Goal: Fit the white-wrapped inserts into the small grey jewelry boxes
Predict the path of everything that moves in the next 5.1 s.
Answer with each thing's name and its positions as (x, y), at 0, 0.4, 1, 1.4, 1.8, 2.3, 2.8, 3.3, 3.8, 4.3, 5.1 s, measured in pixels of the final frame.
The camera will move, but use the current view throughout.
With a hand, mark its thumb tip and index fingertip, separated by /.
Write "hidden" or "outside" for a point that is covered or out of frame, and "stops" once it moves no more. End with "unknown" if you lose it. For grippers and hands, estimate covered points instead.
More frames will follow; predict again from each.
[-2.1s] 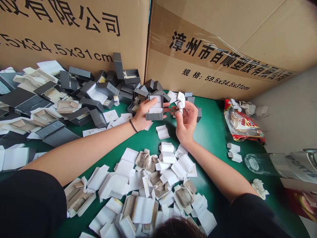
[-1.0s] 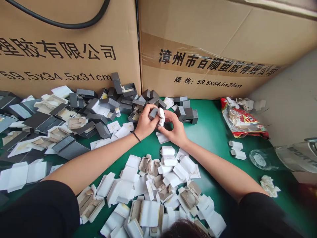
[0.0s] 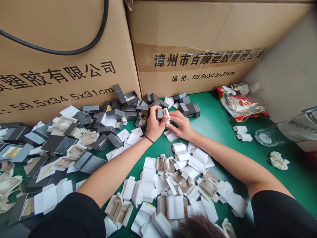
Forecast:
small grey jewelry box: (160, 115) (161, 114) (159, 113) (160, 115) (160, 115) (165, 116) (165, 116) (164, 116) (164, 117) (165, 118) (166, 119)
white-wrapped insert: (166, 117) (167, 117) (165, 120) (165, 121) (167, 121) (172, 124) (172, 124) (171, 125) stops
left hand: (167, 115)/(162, 110) (167, 115)/(160, 109) (165, 114)/(159, 111) (165, 112)/(159, 111) (165, 112)/(160, 111) (171, 118)/(165, 112) (170, 118)/(165, 112) (170, 116)/(164, 112) (170, 116)/(165, 112) (172, 117)/(170, 111) (171, 118)/(170, 113)
right hand: (168, 126)/(165, 120) (168, 127)/(165, 121) (169, 128)/(163, 124) (167, 128)/(166, 124) (170, 126)/(167, 121) (167, 129)/(169, 118) (168, 130)/(169, 118) (168, 128)/(165, 123) (167, 129)/(165, 121) (167, 128)/(166, 125) (167, 132)/(166, 129)

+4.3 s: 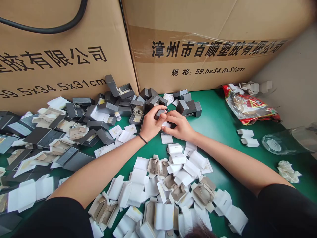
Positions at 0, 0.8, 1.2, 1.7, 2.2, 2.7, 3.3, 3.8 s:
white-wrapped insert: (166, 124) (165, 126) (165, 126) (165, 125) (163, 130) hidden hidden (159, 119)
left hand: (166, 115)/(166, 109) (165, 115)/(166, 110) (163, 112)/(163, 108) (158, 108)/(161, 107) (155, 109)/(162, 106) (155, 108)/(162, 107) (156, 107)/(161, 105) (153, 103)/(160, 103)
right hand: (162, 127)/(161, 123) (161, 131)/(161, 127) (160, 131)/(159, 126) (162, 128)/(160, 124) (158, 134)/(161, 131) (159, 132)/(162, 133) (158, 134)/(157, 129) (157, 133)/(156, 127)

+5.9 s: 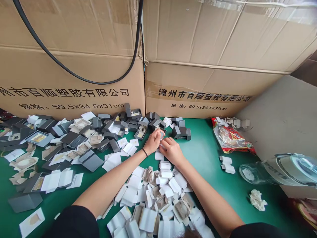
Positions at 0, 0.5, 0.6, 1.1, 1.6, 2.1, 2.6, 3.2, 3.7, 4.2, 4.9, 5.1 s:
small grey jewelry box: (162, 135) (160, 134) (160, 135) (159, 139) (162, 138) (165, 132) (167, 131) (168, 130) (167, 132) (167, 129) (171, 134) (171, 135)
white-wrapped insert: (161, 142) (161, 140) (160, 140) (160, 143) (165, 143) (165, 139) (166, 137) (166, 136) (166, 137) (165, 135) (166, 141) (165, 142)
left hand: (159, 132)/(164, 137) (157, 129)/(162, 136) (156, 129)/(161, 135) (158, 130)/(160, 136) (157, 133)/(166, 132) (165, 133)/(163, 134) (166, 133)/(165, 131) (164, 132)/(164, 131) (167, 135)/(165, 131) (166, 134)/(165, 130) (167, 137)/(164, 137) (166, 135)/(161, 139)
right hand: (161, 145)/(161, 146) (160, 146)/(159, 146) (160, 147)/(158, 145) (164, 141)/(160, 141) (164, 139)/(162, 140) (168, 134)/(165, 132) (171, 132)/(166, 131) (170, 134)/(167, 132) (169, 133)/(166, 135) (168, 133)/(166, 132) (169, 135)/(169, 132) (169, 134)/(169, 134)

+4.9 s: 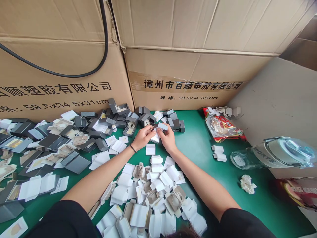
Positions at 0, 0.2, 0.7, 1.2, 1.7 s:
left hand: (156, 132)/(154, 132) (155, 130)/(150, 135) (156, 132)/(156, 127) (157, 136)/(161, 129) (154, 132)/(156, 123)
right hand: (158, 129)/(159, 127) (158, 129)/(159, 128) (158, 130)/(158, 126) (159, 136)/(159, 133) (155, 132)/(157, 127)

